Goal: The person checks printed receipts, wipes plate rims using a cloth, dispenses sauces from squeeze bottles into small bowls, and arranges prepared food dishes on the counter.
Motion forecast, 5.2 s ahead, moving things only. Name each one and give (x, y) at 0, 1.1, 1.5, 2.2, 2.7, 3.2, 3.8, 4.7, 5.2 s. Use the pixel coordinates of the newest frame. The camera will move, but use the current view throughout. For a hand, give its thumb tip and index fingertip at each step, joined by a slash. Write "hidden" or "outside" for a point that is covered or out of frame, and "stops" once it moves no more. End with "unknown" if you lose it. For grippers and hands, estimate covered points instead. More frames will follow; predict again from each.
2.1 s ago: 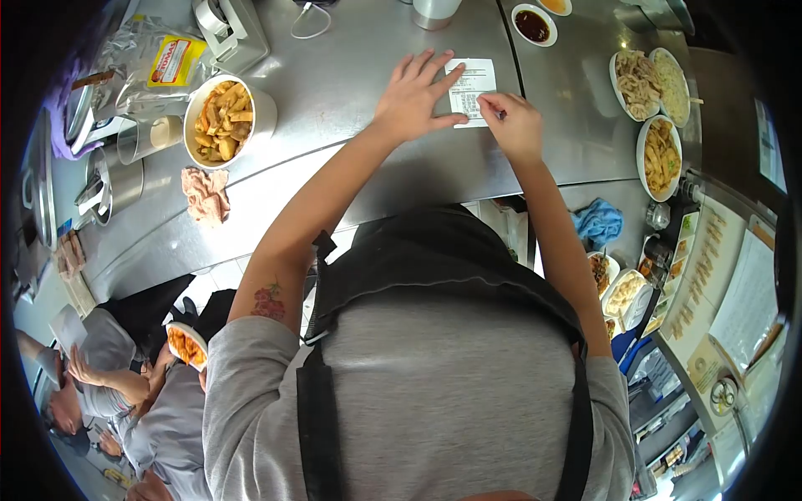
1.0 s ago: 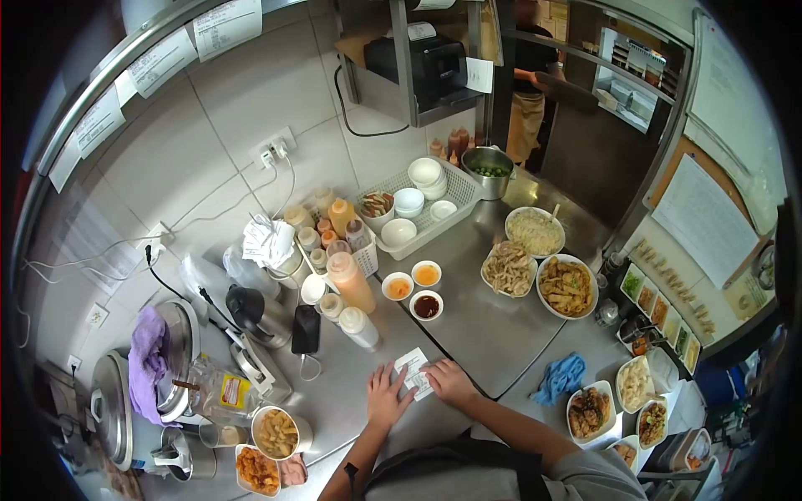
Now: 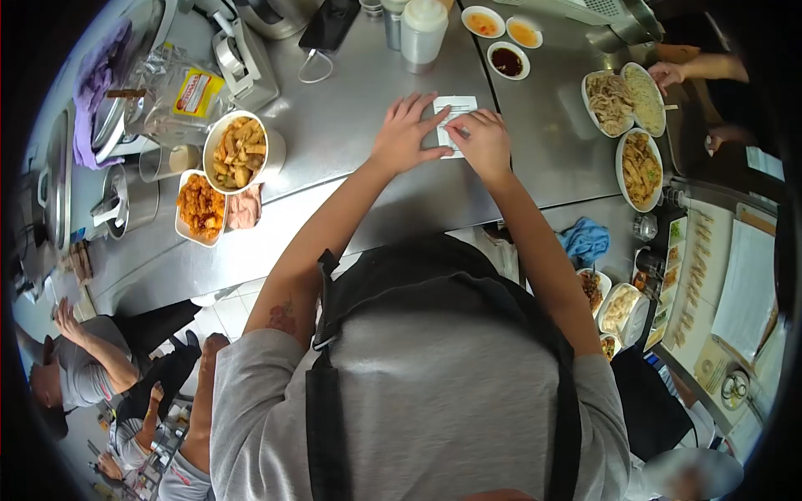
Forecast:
printed paper receipt: (455, 123) (456, 126) (455, 126) (453, 120) (454, 120) (461, 129) (535, 127) hidden hidden
square white dish of fried meat slices: (587, 369) (587, 369) (587, 369) (587, 369) (587, 369) (587, 369) (564, 365) (605, 155) (605, 148)
left hand: (449, 151)/(449, 109) (447, 151)/(449, 110) (446, 153)/(450, 110) (445, 154)/(448, 110) (444, 155)/(448, 111) (451, 133)/(438, 100) (524, 135)/(554, 88) outside/(686, 17) unknown
right hand: (452, 129)/(457, 128) (472, 134)/(476, 131) (469, 137)/(473, 134) (450, 141)/(455, 139) (452, 141)/(455, 141) (580, 249)/(577, 242) (541, 377)/(541, 369) (603, 180)/(598, 177) (607, 223)/(615, 221)

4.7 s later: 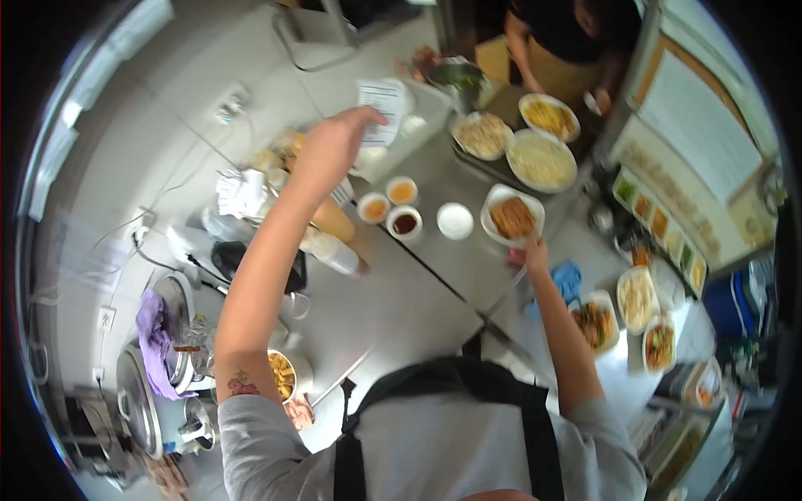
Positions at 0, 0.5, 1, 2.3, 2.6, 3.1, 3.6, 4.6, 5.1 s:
printed paper receipt: (381, 113) outside hidden hidden hidden hidden hidden hidden hidden
small white sauce bowl: hidden hidden hidden (389, 137) (420, 155) (432, 200) stops
squeeze bottle of brown sauce: hidden (284, 137) (284, 137) (284, 137) (284, 137) (286, 134) (363, 123) (456, 177) (453, 166)
left hand: (359, 134)/(378, 119) outside outside (263, 165)/(260, 159) (271, 156)/(267, 146) (302, 131)/(279, 128) (344, 128)/(313, 105) (361, 391)/(353, 380) (318, 418)/(314, 417)
right hand: (528, 234)/(527, 234) (550, 262)/(561, 250) (447, 184)/(454, 187) (390, 125)/(386, 122) (426, 144)/(424, 137) (440, 165)/(446, 166) (370, 156)/(375, 103) (477, 181)/(456, 165) (448, 159)/(448, 160)

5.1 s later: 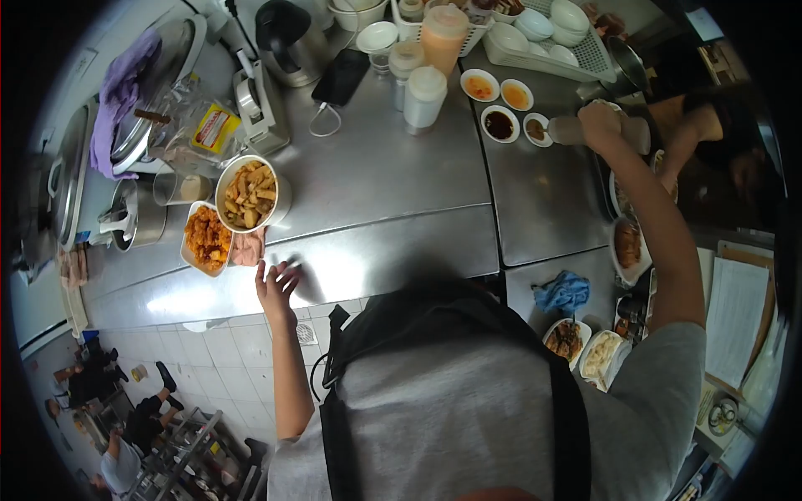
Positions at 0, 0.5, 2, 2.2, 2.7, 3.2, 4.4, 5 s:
square white dish of orange glazed chicken: (207, 239) (207, 239) hidden (171, 188) (592, 275) (628, 340) (641, 347) (646, 323)
squeeze bottle of brown sauce: (589, 130) (590, 143) outside outside hidden hidden hidden hidden
small metal garnish spoon: hidden hidden hidden hidden hidden (643, 331) (650, 361) (644, 323)
left hand: (271, 268)/(263, 261) (223, 277)/(232, 274) unknown
right hand: (593, 122)/(591, 122) (602, 163)/(600, 142) unknown

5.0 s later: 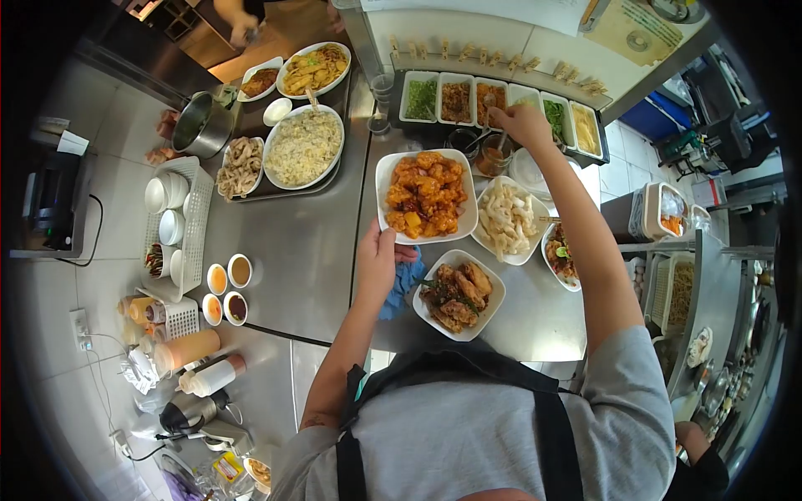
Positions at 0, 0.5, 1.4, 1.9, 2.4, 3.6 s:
square white dish of orange glazed chicken: (426, 195) (435, 175) (450, 149) (404, 180) (301, 288) (309, 307)
blue cloth: (402, 283) (402, 283) (402, 283) (402, 283) (381, 294) (322, 264)
left hand: (390, 228)/(402, 220) (397, 205)/(408, 194) (412, 170)/(424, 166) (367, 215)/(380, 206) (300, 322)/(304, 311) (282, 328)/(284, 319)
right hand: (489, 119)/(507, 123) (502, 113)/(517, 113) (533, 124)/(525, 111) (515, 113)/(509, 105) (370, 274)/(367, 263) (293, 270)/(303, 256)

